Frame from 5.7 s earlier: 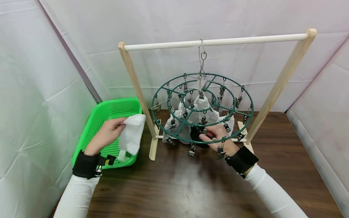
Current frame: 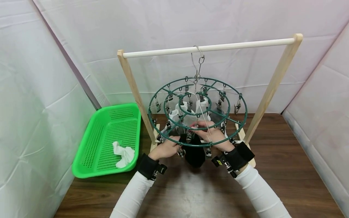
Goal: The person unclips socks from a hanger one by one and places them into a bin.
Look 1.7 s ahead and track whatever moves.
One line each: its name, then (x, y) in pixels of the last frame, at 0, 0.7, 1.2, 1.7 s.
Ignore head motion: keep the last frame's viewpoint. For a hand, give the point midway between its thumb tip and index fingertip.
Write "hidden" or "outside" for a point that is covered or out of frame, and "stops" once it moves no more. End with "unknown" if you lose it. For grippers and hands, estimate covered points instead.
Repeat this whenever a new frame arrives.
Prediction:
black sock: (194, 153) (188, 156) (177, 159) (151, 149)
left hand: (182, 144) (182, 147) (170, 153) (149, 145)
right hand: (192, 128) (196, 126) (198, 127) (199, 127)

